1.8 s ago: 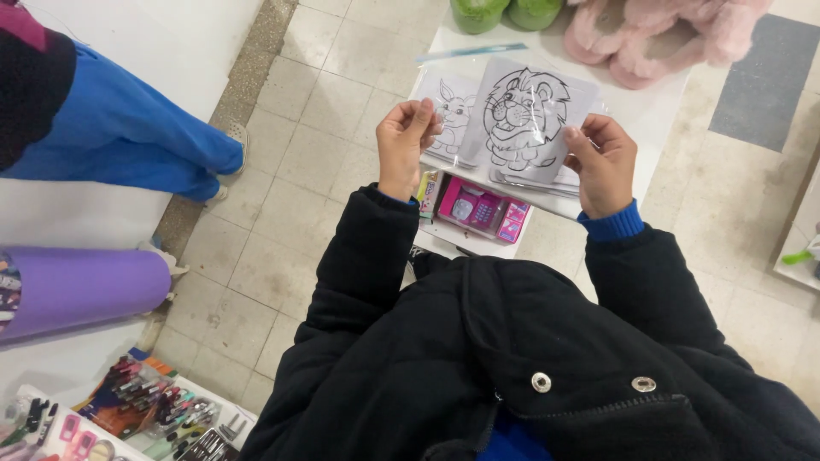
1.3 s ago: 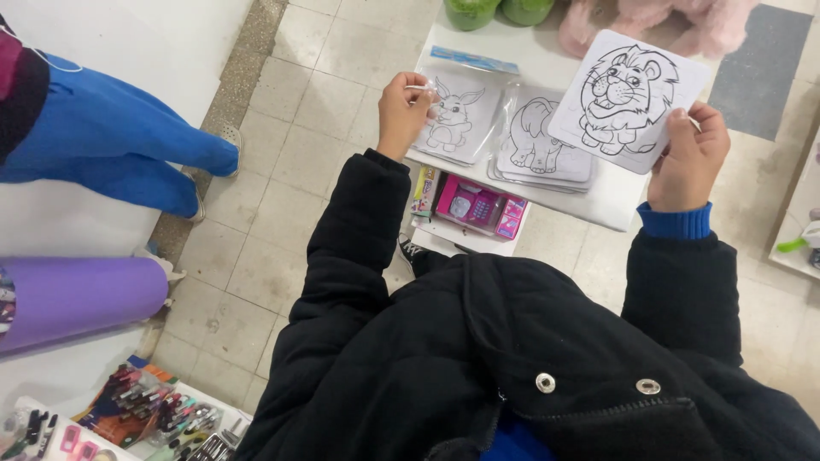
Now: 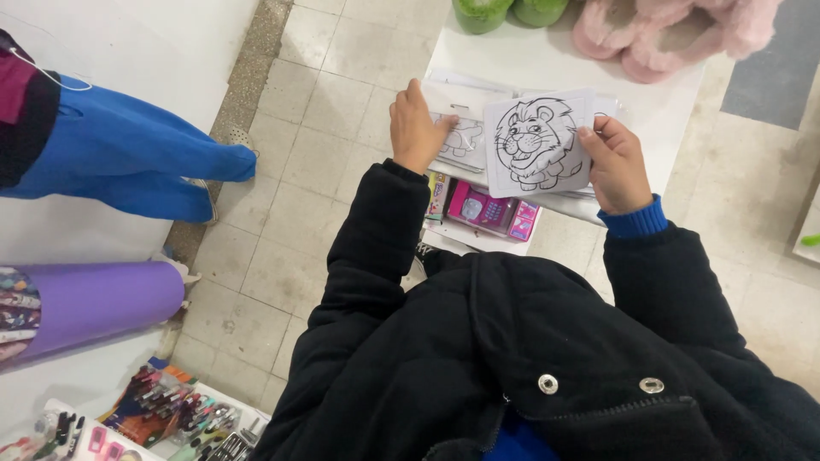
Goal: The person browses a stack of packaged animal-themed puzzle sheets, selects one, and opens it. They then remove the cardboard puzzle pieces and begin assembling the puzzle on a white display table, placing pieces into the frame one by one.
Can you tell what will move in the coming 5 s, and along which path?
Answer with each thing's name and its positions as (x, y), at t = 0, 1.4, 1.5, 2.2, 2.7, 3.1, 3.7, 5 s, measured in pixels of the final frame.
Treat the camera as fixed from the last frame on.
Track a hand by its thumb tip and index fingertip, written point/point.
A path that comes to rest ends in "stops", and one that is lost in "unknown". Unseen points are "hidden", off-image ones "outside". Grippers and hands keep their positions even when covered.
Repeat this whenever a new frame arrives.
lion puzzle board with white frame: (539, 142) (626, 118) (628, 119) (581, 148) (566, 99) (481, 117) (474, 76) (469, 56)
clear plastic puzzle bag: (466, 118) (514, 74) (523, 75) (585, 94) stops
left hand: (459, 121)/(414, 82) (491, 100)/(446, 44) (504, 110)/(459, 51) (548, 164)/(535, 137) (517, 119)/(524, 106) (427, 112)/(448, 98) (428, 86)/(436, 73) (447, 114)/(437, 88)
right hand: (588, 129)/(580, 123) (664, 125)/(657, 113) (669, 130)/(663, 116) (626, 146)/(619, 141) (617, 102)/(611, 92) (529, 134)/(514, 114) (530, 106)/(544, 70) (461, 157)/(452, 130)

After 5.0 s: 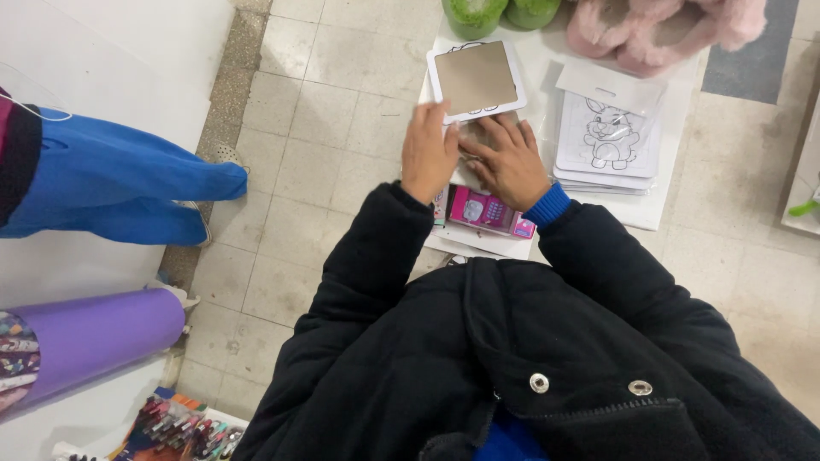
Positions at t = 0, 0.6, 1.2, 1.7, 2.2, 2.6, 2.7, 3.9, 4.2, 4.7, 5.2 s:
bunch of cardboard puzzle pieces: (471, 145) (473, 158) (479, 132) (476, 134) (471, 124) (479, 116) (476, 118) (463, 118) (469, 117) (456, 116) (453, 114)
left hand: (453, 128)/(442, 102) (469, 154)/(455, 125) (483, 132)/(455, 105) (474, 126)/(469, 111) (451, 92)/(478, 87) (450, 86)/(471, 87) (450, 85)/(467, 85) (465, 101)/(461, 91) (465, 98)/(472, 89) (457, 100)/(456, 91) (452, 102)/(452, 91)
right hand: (470, 170)/(459, 143) (469, 191)/(475, 131) (474, 153)/(463, 116) (475, 143)/(469, 119) (468, 137)/(466, 107) (496, 142)/(506, 96) (493, 157)/(509, 108) (486, 137)/(484, 107) (488, 116)/(482, 108) (473, 180)/(483, 131) (499, 153)/(482, 134)

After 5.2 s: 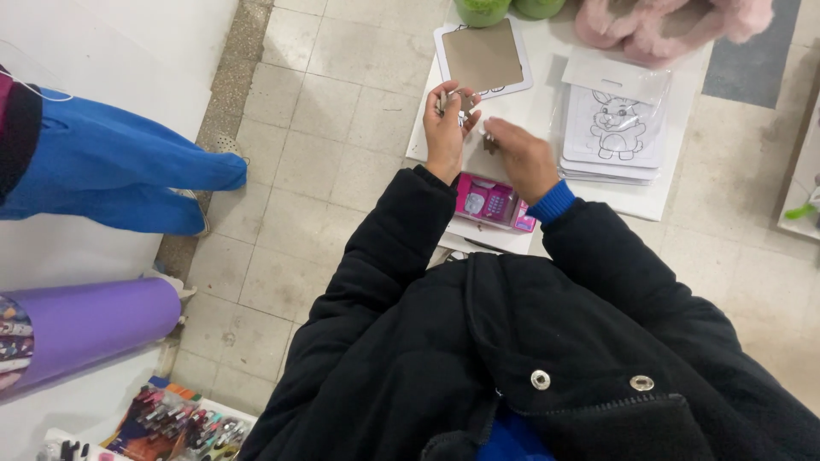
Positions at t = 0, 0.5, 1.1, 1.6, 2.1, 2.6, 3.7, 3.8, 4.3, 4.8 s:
lion puzzle board with white frame: (483, 59) (483, 59) (483, 59) (483, 59) (483, 59) (483, 106) (482, 149) stops
bunch of cardboard puzzle pieces: (455, 108) (464, 112) (459, 112) (469, 123) (472, 133) (444, 119) (482, 98) (491, 93) (502, 63) (479, 9)
left hand: (454, 95)/(455, 85) (446, 87)/(461, 83) (453, 94)/(455, 85) (462, 97)/(485, 91) (452, 110)/(473, 105) (420, 103)/(441, 95) (463, 77)/(482, 85) (472, 71)/(487, 79) (505, 53)/(510, 41) (452, 85)/(463, 51)
right hand: (501, 147)/(484, 127) (492, 143)/(493, 102) (500, 176)/(480, 169) (467, 130)/(469, 96) (493, 102)/(496, 73) (482, 167)/(472, 149) (500, 106)/(497, 76) (506, 99)/(509, 70) (509, 106)/(527, 58) (485, 93)/(502, 59)

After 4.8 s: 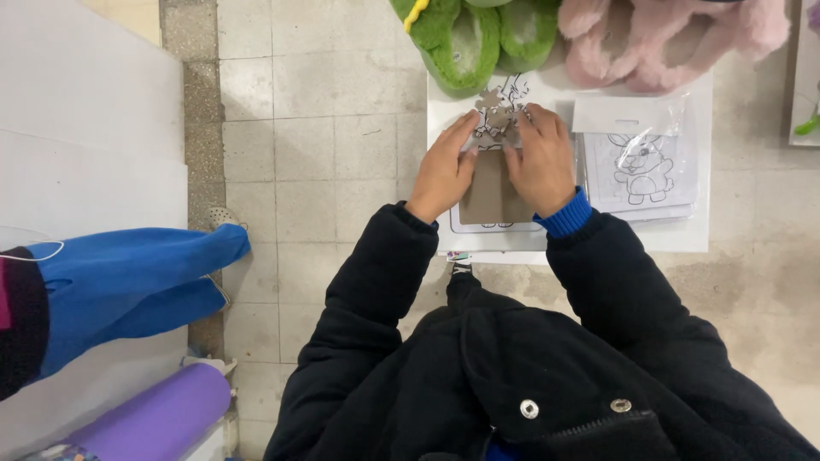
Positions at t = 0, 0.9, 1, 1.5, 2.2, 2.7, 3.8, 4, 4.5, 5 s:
white corner puzzle piece: hidden (479, 156) (482, 158) (494, 170) (455, 153) (464, 149) (518, 140) (519, 141) (520, 148) (523, 182)
left hand: (473, 152)/(477, 115) (483, 155)/(485, 138) (483, 155)/(485, 141) (471, 188)/(476, 155) (473, 205)/(473, 169) (475, 207)/(475, 162) (472, 210)/(475, 170) (471, 211)/(476, 170) stops
right hand: (508, 150)/(520, 113) (503, 162)/(501, 153) (507, 161)/(500, 146) (506, 177)/(504, 149) (488, 163)/(487, 134) (481, 152)/(488, 133) (522, 141)/(529, 135) (528, 149)/(530, 138) (527, 154)/(528, 134) (528, 181)/(534, 170)

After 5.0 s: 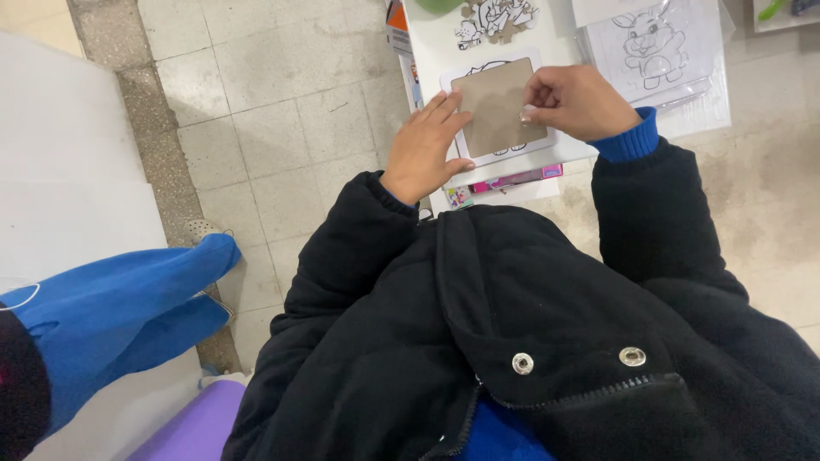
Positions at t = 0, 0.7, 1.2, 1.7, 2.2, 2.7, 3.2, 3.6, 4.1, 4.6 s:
white corner puzzle piece: (528, 115) (504, 137) (472, 153) (478, 160) stops
left hand: (470, 170)/(469, 117) (466, 173)/(469, 112) (465, 172)/(464, 106) (465, 172)/(467, 109) (471, 173)/(476, 154) (467, 180)/(476, 169) (475, 182)/(477, 170) (472, 184)/(477, 171) stops
right hand: (526, 120)/(531, 107) (503, 137)/(508, 124) (478, 146)/(483, 137) (495, 157)/(491, 136) (490, 143)/(488, 132) (496, 45)/(504, 21) (504, 40)/(511, 15) (478, 74)/(486, 51) (512, 48)/(506, 29) (499, 34)/(517, 11)

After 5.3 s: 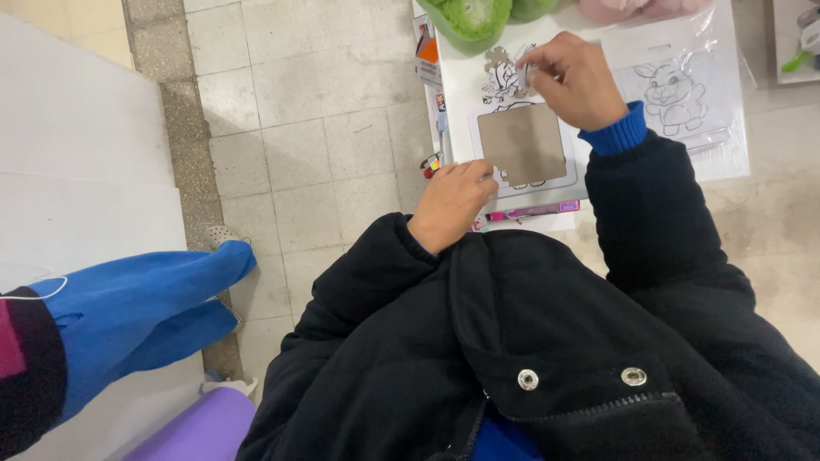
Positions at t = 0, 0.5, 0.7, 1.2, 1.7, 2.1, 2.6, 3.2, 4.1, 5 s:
white puzzle piece with black lines: (529, 76) (500, 151) (493, 152) (512, 148) (526, 162) (521, 163) (512, 165) (511, 167) (542, 88) (557, 61)
right hand: (536, 71)/(529, 56) (505, 149)/(496, 139) (500, 151)/(489, 140) (520, 153)/(510, 139) (529, 166)/(516, 148) (527, 170)/(518, 150) (513, 170)/(507, 154) (516, 170)/(520, 151) (550, 86)/(550, 79) (564, 64)/(571, 55)

